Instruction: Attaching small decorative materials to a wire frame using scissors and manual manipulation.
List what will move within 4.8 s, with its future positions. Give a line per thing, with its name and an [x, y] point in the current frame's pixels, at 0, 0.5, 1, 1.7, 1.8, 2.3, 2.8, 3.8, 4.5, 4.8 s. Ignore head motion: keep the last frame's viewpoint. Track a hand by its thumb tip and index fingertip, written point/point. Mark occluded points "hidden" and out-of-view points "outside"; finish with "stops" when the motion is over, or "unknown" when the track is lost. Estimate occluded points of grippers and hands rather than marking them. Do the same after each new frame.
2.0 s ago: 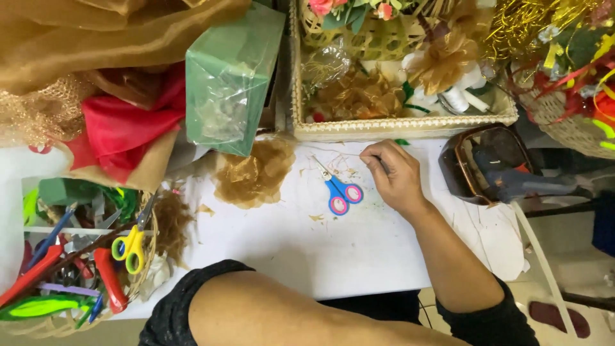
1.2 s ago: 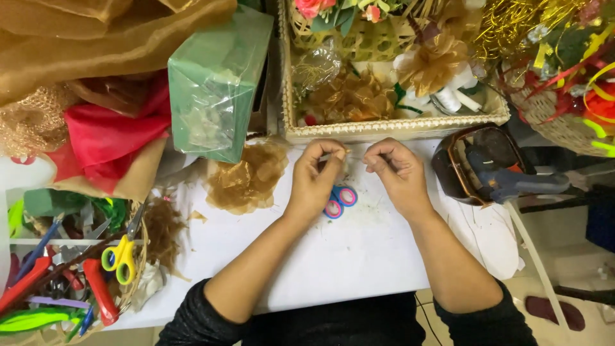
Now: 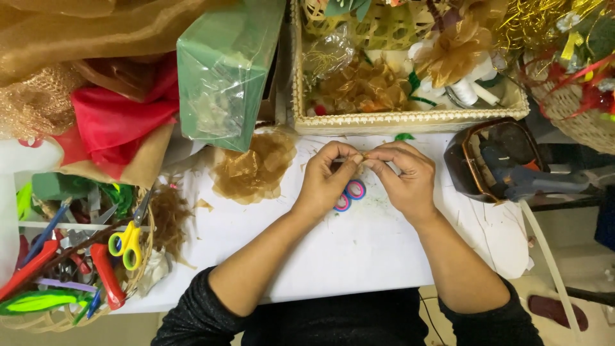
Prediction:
left hand: [357, 158]/[358, 158] [361, 163]/[361, 162] [362, 165]/[362, 161] [354, 158]/[357, 150] [355, 157]/[358, 149] [352, 157]/[353, 157] [348, 153]/[349, 154] [374, 178]/[374, 184] [353, 157]/[351, 166] [361, 166]/[364, 172]

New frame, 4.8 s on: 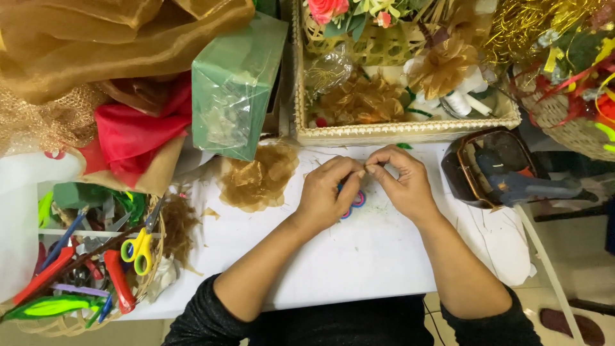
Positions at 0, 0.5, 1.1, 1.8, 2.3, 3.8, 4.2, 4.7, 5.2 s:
left hand: [360, 173]/[363, 178] [349, 163]/[354, 169] [349, 162]/[353, 166] [376, 187]/[379, 187] [349, 165]/[352, 170] [357, 174]/[360, 180] [356, 169]/[358, 172] [356, 170]/[359, 157] [361, 175]/[365, 172]
right hand: [369, 165]/[367, 165] [359, 177]/[356, 180] [364, 174]/[363, 172] [376, 161]/[372, 161] [364, 172]/[360, 173] [368, 166]/[364, 170] [365, 171]/[365, 172] stops

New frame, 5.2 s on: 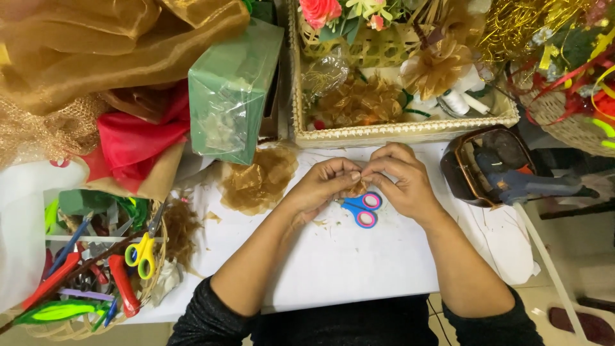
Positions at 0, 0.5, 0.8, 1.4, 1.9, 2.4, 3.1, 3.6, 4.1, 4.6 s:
small gold organza piece: [358, 185] [357, 181] [357, 177] [348, 175] [347, 174] [349, 175] [352, 171] [352, 172] [354, 171] [356, 168]
thin wire: [361, 174] [359, 177] [360, 172] [357, 162] stops
left hand: [360, 176]/[364, 173] [360, 181]/[359, 179] [359, 177]/[358, 176] [351, 163]/[353, 163] [349, 161]/[351, 162] [350, 159]/[351, 160] stops
right hand: [364, 173]/[365, 173] [361, 178]/[360, 173] [367, 176]/[364, 167] [361, 178]/[363, 174] [360, 180]/[362, 179] [363, 173]/[363, 172] [358, 174]/[364, 157] [363, 165]/[362, 166] [366, 167]/[362, 171] [364, 168]/[358, 171]

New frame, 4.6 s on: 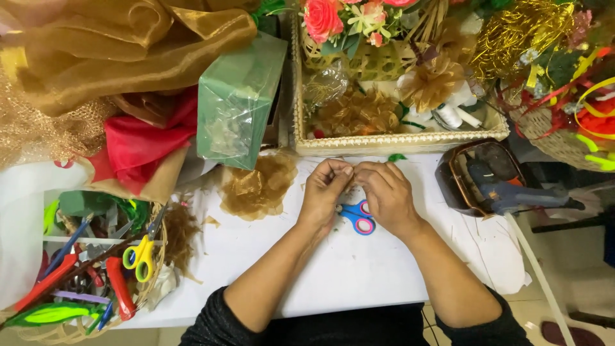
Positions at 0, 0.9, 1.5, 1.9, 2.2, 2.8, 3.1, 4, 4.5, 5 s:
small gold organza piece: [353, 177] [351, 177] [357, 180] [358, 182] [359, 184] [349, 192] [355, 195] [356, 195] [357, 191] [356, 189]
thin wire: [354, 170] [352, 172] [361, 174] [360, 175] [362, 177] [364, 174] [367, 177] [366, 179] [359, 181] [363, 176]
left hand: [351, 169]/[351, 168] [346, 169]/[349, 168] [355, 173]/[361, 172] [362, 180]/[359, 181] [361, 186]/[359, 179] [356, 186]/[356, 180] [359, 194]/[361, 189] [362, 196]/[362, 192] [355, 193]/[356, 189] [356, 187]/[358, 181]
right hand: [361, 176]/[355, 180] [359, 175]/[357, 179] [368, 168]/[367, 173] [368, 171]/[365, 177] [368, 171]/[364, 176] [375, 165]/[373, 169] [376, 165]/[373, 169] [379, 166]/[369, 171] [362, 176]/[357, 173] [372, 171]/[369, 173]

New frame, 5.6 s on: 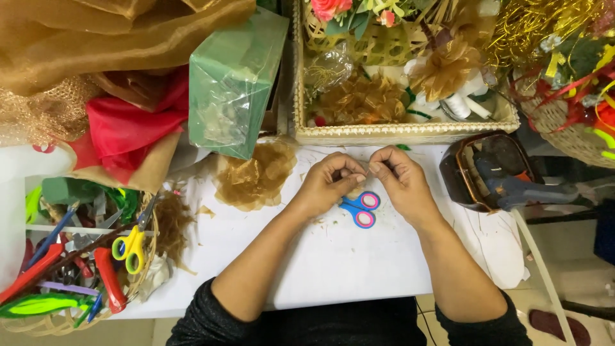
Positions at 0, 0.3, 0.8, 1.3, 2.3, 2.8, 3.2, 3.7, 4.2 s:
small gold organza piece: [359, 182] [356, 182] [358, 177] [358, 173] [353, 175] [362, 170] [363, 174] stops
left hand: [363, 179]/[364, 172] [362, 175]/[359, 160] [360, 173]/[358, 148] [360, 170]/[362, 150] [355, 164]/[353, 136] [358, 171]/[365, 141] [362, 174]/[372, 146] [360, 173]/[361, 143] [359, 172]/[359, 160]

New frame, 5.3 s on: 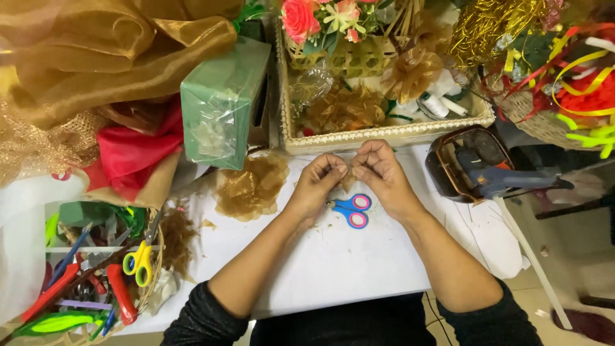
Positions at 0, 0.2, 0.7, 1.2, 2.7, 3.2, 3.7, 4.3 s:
right hand: [357, 169]/[360, 151] [359, 168]/[364, 152] [362, 161]/[366, 149] [374, 154]/[372, 141] [355, 165]/[354, 162] [355, 164]/[356, 158] [355, 162]/[352, 158] [352, 160]/[349, 159]

